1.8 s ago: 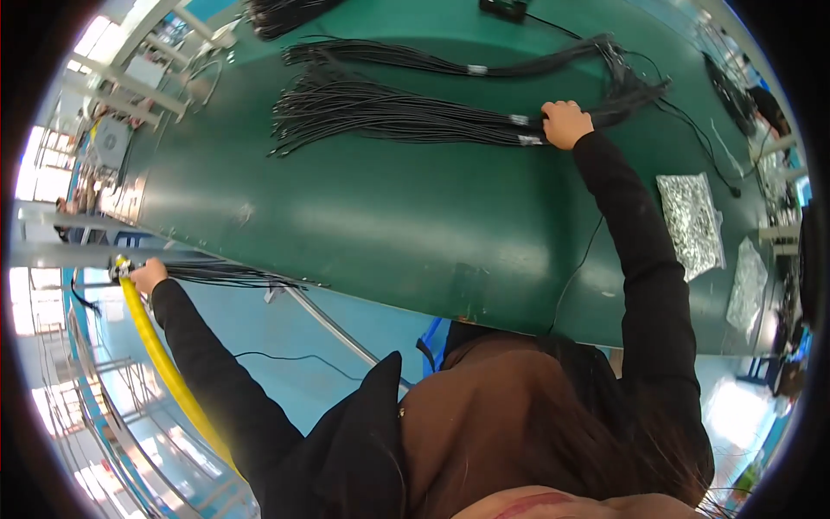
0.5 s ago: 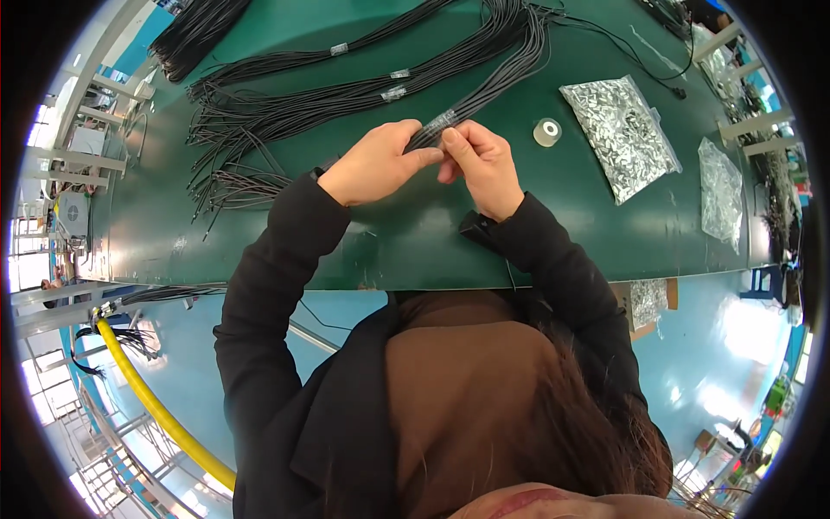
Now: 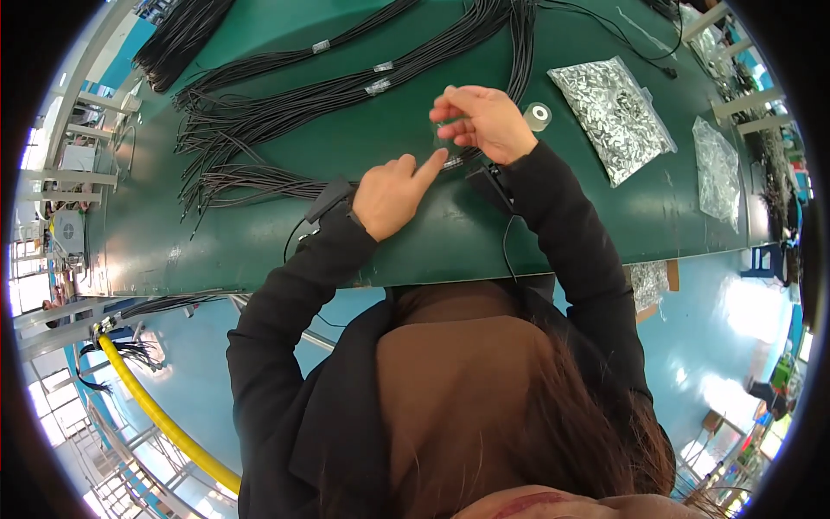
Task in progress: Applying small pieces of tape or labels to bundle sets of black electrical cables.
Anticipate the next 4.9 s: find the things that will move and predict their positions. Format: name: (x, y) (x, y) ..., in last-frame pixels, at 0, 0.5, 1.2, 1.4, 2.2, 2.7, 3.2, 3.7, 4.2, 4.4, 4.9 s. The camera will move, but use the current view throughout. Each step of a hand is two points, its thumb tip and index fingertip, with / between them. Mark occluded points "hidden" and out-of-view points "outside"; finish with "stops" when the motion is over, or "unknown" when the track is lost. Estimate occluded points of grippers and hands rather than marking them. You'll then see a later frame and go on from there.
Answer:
bundle of black cables: (451, 161) (432, 140) (434, 153) (430, 154) (418, 151) (413, 176) (421, 160) (420, 166) (420, 168) (411, 173) (364, 169)
strip of clear wrapping tape: (447, 148) (436, 151) (433, 153) (428, 161) (413, 153) (520, 86) (719, 171) hidden hidden hidden hidden
left hand: (421, 182)/(425, 161) (410, 166)/(415, 141) (413, 181)/(422, 156) (408, 180)/(410, 154) (396, 183)/(405, 153) (376, 197)/(390, 170) (365, 200)/(375, 175) (361, 213)/(370, 182) (369, 203)/(374, 178) (367, 200)/(368, 179) (283, 205)/(279, 187)
right hand: (448, 103)/(445, 115) (447, 172)/(447, 180) (455, 174)/(453, 169) (439, 189)/(439, 194) (436, 175)/(432, 171) (590, 125)/(581, 128) (737, 165)/(738, 168) (716, 174)/(722, 168) (638, 113)/(638, 90) (515, 108)/(485, 77) (553, 27)/(557, 14)

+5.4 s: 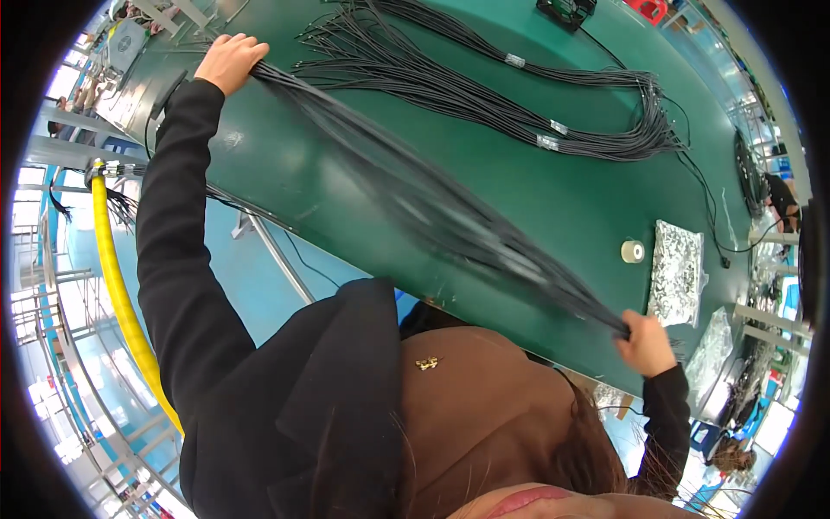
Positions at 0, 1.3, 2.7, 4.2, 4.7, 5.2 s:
bundle of black cables: (434, 208) (370, 209) (432, 198) (463, 207) (479, 212) (467, 199)
left hand: (244, 68)/(256, 57) (267, 89)/(255, 95) (400, 169)/(407, 155) (490, 163)/(487, 156) (465, 233)/(486, 193) (490, 224)/(510, 185)
right hand: (617, 343)/(627, 330) (535, 289)/(544, 275) (560, 257)/(564, 236) (501, 284)/(511, 249) (522, 270)/(544, 221) (559, 249)/(571, 210)

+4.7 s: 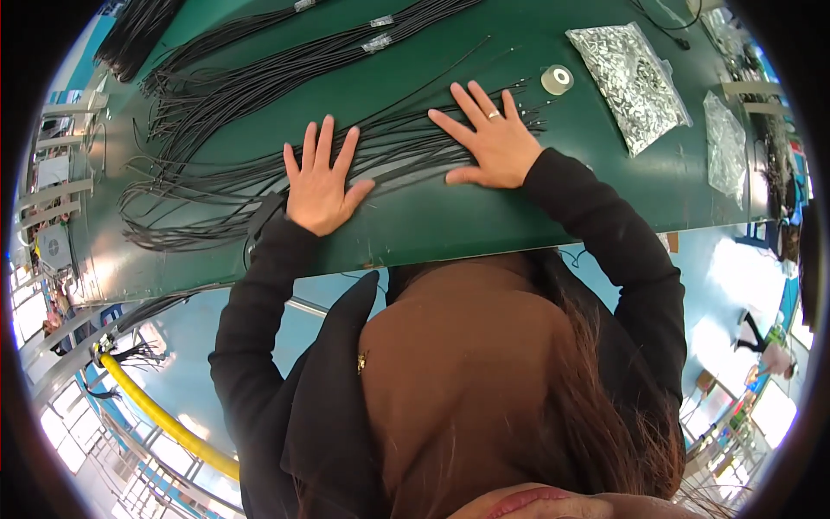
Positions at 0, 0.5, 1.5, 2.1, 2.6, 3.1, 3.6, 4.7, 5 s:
bundle of black cables: (363, 151) (344, 148) (314, 154) (321, 155) (342, 147) (357, 146) (364, 149) (353, 158) (356, 154)
left hand: (367, 178)/(356, 130) (385, 153)/(373, 104) (293, 189)/(273, 158) (288, 203)/(278, 166) (344, 168)/(345, 155) (346, 163)/(345, 154) stops
right hand: (451, 173)/(434, 112) (475, 127)/(457, 81) (441, 114)/(428, 95) (458, 110)/(445, 90) (505, 123)/(496, 106) (462, 155)/(458, 139) (482, 112)/(490, 99) (413, 186)/(424, 157) (431, 209)/(439, 174)

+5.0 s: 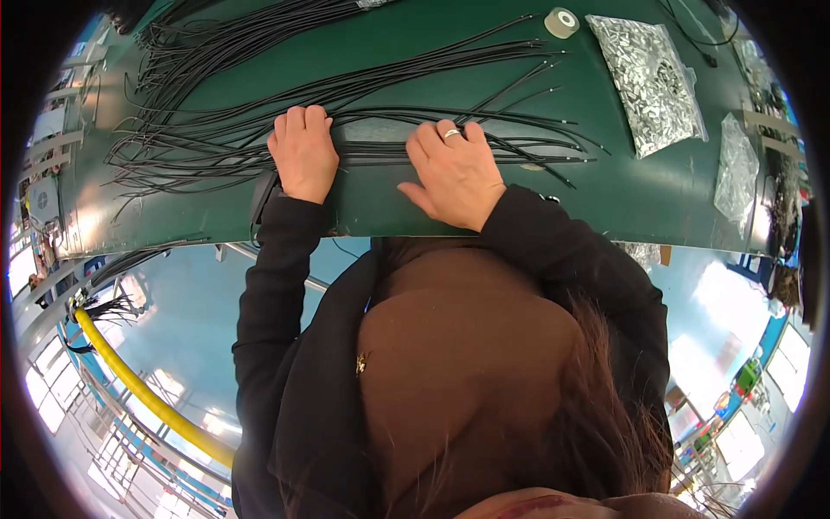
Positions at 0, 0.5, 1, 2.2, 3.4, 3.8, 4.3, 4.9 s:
bundle of black cables: (337, 117) (326, 104) (326, 116) (338, 124) (349, 119) (385, 110) (412, 103) (412, 103)
handful of small metal sleeves: hidden hidden hidden hidden (615, 178) (604, 180) (591, 182) (593, 186)
left hand: (328, 122)/(322, 119) (409, 79)/(414, 72) (430, 159)/(444, 117) (374, 137)/(338, 101) (485, 146)/(487, 138) (501, 176)/(505, 168) (542, 180)/(548, 173) (540, 185)/(547, 183)
right hand: (410, 183)/(423, 147) (411, 181)/(420, 144) (511, 153)/(521, 108) (651, 66)/(650, 63) (611, 154)/(596, 138) (603, 168)/(594, 157) (588, 171)/(581, 167) (582, 177)/(578, 175)

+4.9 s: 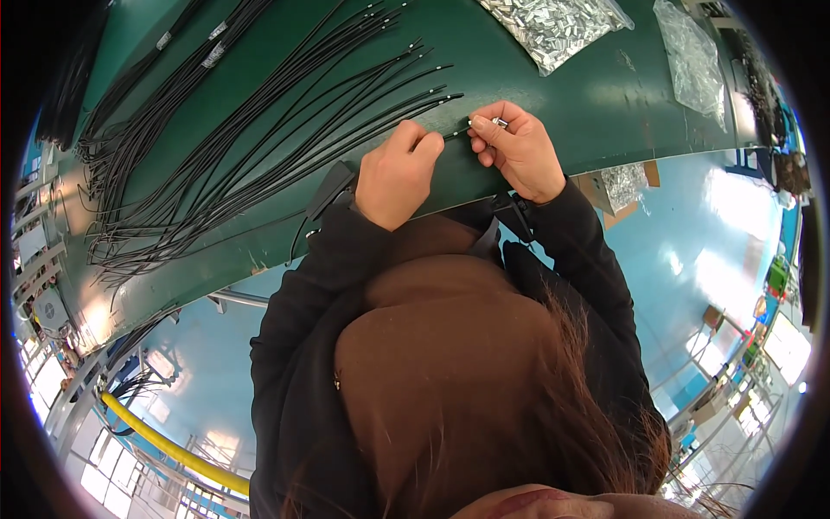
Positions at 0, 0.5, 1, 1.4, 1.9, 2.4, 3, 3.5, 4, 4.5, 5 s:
bundle of black cables: (246, 140) (246, 140) (222, 160) (216, 165) (226, 149) stops
handful of small metal sleeves: (495, 125) (478, 130) (483, 129) (482, 129) (459, 141) (485, 148) (488, 147) hidden hidden hidden hidden
single black cable: (292, 217) (285, 221) (287, 220) (295, 214) (279, 215) (275, 221) stops
left hand: (432, 149)/(436, 144) (423, 154)/(425, 141) (242, 168)/(209, 131) (280, 151)/(241, 114) (429, 158)/(430, 135) (414, 155)/(413, 151) (418, 162)/(416, 159) (422, 171)/(421, 165) (421, 174)/(423, 163) (421, 175)/(425, 163) (421, 162)/(422, 155)
right hand: (477, 120)/(473, 121) (449, 128)/(455, 136) (458, 125)/(462, 135) (458, 124)/(460, 133) (441, 137)/(438, 139) (485, 113)/(468, 120) (481, 111)/(462, 129) (467, 127)/(463, 148) (458, 132)/(460, 149) (445, 138)/(448, 148) (455, 136)/(453, 142)

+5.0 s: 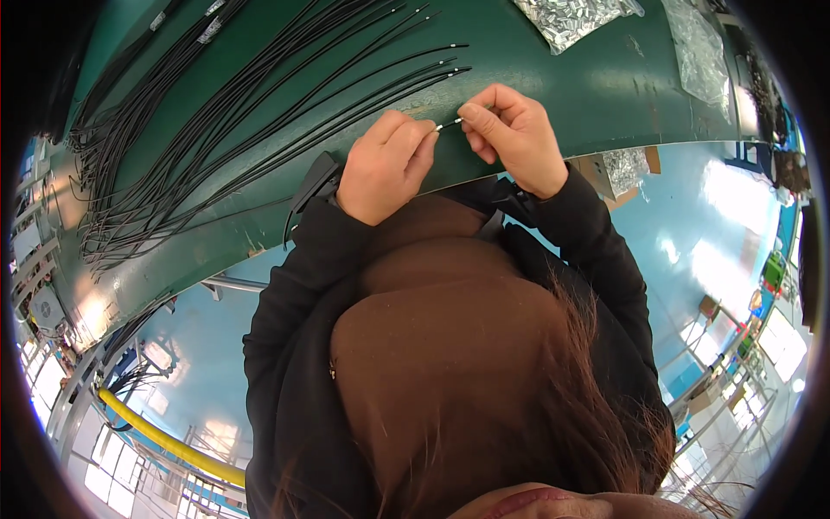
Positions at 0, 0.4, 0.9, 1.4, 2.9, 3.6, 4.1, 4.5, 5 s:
single black cable: (279, 200) (279, 204) (278, 203) (277, 185) (286, 212) (285, 152) (288, 158) (368, 156) (368, 156)
single black cable: hidden hidden hidden hidden hidden hidden (251, 132) (263, 140) (280, 136)
left hand: (431, 136)/(433, 129) (433, 137)/(433, 129) (435, 135)/(432, 123) (393, 147)/(388, 140) (276, 107)/(264, 103) (176, 203)/(164, 204) (278, 135)/(270, 131) (364, 67)/(355, 57) (437, 53)/(427, 49)
right hand: (467, 109)/(464, 116) (455, 110)/(453, 122) (460, 111)/(458, 115) (485, 97)/(481, 102) (442, 98)/(456, 84) (496, 120)/(504, 112) (472, 66)/(474, 67) (481, 51)/(476, 54) (499, 22)/(486, 22)

